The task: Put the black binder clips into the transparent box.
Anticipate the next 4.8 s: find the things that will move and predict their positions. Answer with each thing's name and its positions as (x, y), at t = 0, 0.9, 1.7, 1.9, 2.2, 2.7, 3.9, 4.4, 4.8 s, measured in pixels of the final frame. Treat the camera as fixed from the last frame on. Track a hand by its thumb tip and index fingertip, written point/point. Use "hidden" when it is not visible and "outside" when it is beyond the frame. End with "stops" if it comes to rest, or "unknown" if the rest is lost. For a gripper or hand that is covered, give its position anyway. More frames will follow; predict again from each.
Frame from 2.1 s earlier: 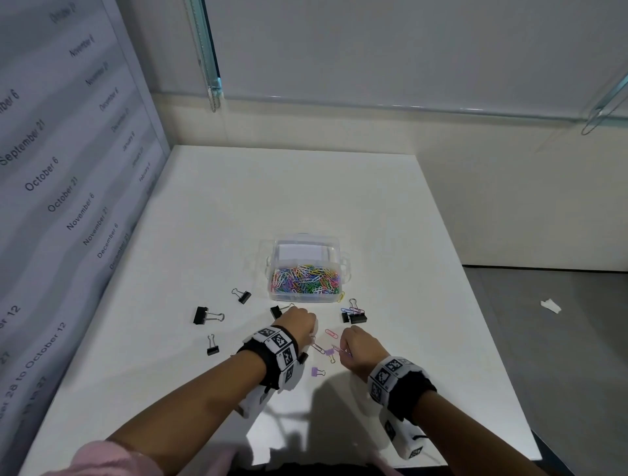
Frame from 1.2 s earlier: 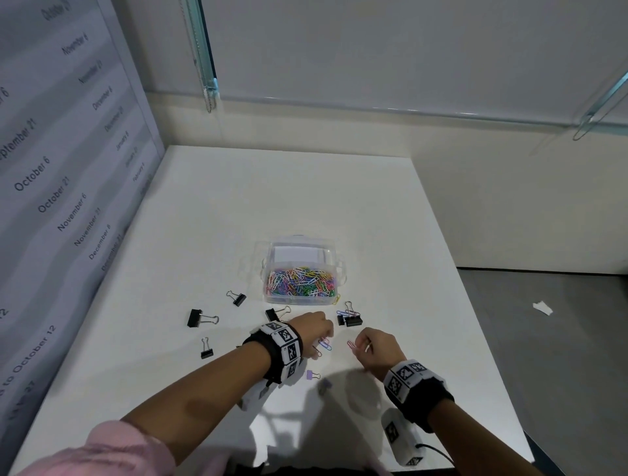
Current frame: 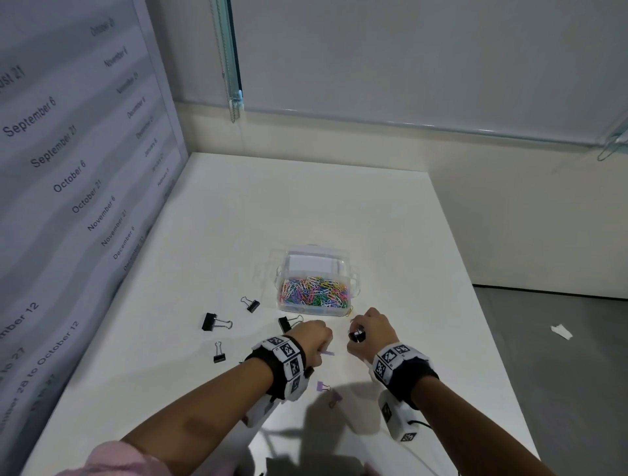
black binder clip: (286, 324) (286, 324) (286, 324) (286, 324) (286, 324) (286, 324) (286, 324) (282, 327) (284, 337)
black binder clip: (358, 336) (371, 377) (371, 377) (371, 377) (371, 377) (371, 377) hidden hidden hidden
small black binder clip: (352, 337) (360, 381) (360, 381) (360, 381) (360, 381) (360, 381) hidden hidden hidden
green binder clip: hidden hidden hidden hidden hidden (294, 379) (309, 386) (309, 379) (309, 379)
purple binder clips: hidden hidden hidden hidden hidden (301, 338) (301, 338) (301, 338) (307, 352)
left hand: (312, 353)/(319, 353) (341, 343)/(348, 329) (340, 338)/(337, 333) (335, 341)/(331, 335) (331, 324)/(328, 323) (303, 300)/(303, 304) (274, 345)/(278, 344) (274, 297)/(270, 295) (235, 370)/(219, 323)
right hand: (351, 345)/(351, 336) (370, 320)/(349, 304) (368, 332)/(366, 328) (369, 329)/(368, 329) (367, 318)/(366, 320) (347, 308)/(338, 304) (322, 377)/(309, 371) (304, 349)/(286, 325) (307, 354)/(288, 344)

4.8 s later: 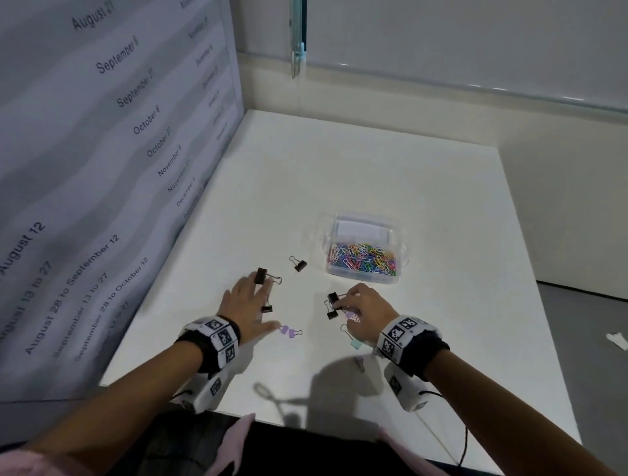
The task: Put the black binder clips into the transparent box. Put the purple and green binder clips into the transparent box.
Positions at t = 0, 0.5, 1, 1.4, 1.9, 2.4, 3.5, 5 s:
large black binder clip: (262, 277) (299, 295) (314, 295) (320, 295) (317, 293) (314, 247) hidden (340, 245)
black binder clip: (334, 297) (341, 311) (341, 311) hidden hidden hidden hidden hidden
black binder clip: hidden (394, 352) (371, 329) (369, 320) hidden hidden hidden (372, 254)
small black binder clip: hidden (387, 344) (368, 321) hidden hidden hidden hidden hidden
green binder clip: (354, 343) (354, 343) (354, 343) (354, 343) (359, 331) (378, 221) hidden (354, 242)
purple binder clips: (351, 315) (364, 317) (354, 311) (335, 306) stops
left hand: (281, 322)/(268, 277) (304, 310)/(296, 277) (320, 307)/(316, 294) (327, 305)/(320, 296) (326, 298)/(314, 288) (329, 252)/(324, 251) (351, 243)/(358, 239) (277, 354)/(277, 303)
right hand: (351, 318)/(333, 305) (381, 366)/(388, 329) (367, 337)/(358, 302) (362, 324)/(357, 306) (355, 343)/(355, 325) (371, 235)/(379, 222) (382, 260)/(378, 237) (353, 353)/(346, 315)

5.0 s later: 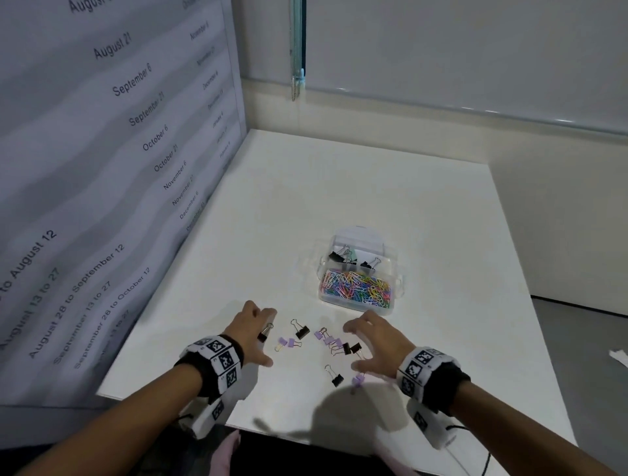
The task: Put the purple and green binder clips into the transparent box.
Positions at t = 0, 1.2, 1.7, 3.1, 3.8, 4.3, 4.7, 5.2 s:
purple binder clips: (329, 340) hidden (369, 283) (377, 259) stops
left hand: (274, 363)/(275, 313) (309, 353)/(317, 338) (303, 329)/(306, 329) (338, 255)/(353, 261) (315, 353)/(328, 338) (335, 387)/(340, 351) (321, 361)/(329, 360) (314, 339)/(324, 347)
right hand: (350, 363)/(342, 325) (361, 351)/(353, 345) (369, 288)/(359, 292) (345, 380)/(336, 313) (342, 360)/(341, 353) (375, 344)/(376, 342) (384, 283)/(384, 278) (377, 267)/(373, 258)

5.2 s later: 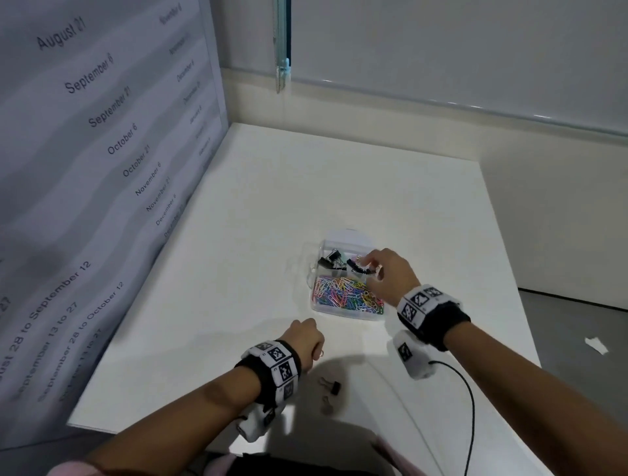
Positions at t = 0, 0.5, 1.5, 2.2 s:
small black binder clip: (334, 388) (335, 390) (340, 363) (363, 305)
left hand: (304, 352)/(315, 360) (314, 384)/(319, 350) (289, 351)/(288, 357) (331, 252)/(344, 251)
right hand: (370, 277)/(365, 266) (329, 429)/(314, 387) (336, 378)/(338, 377) (354, 316)/(350, 313)

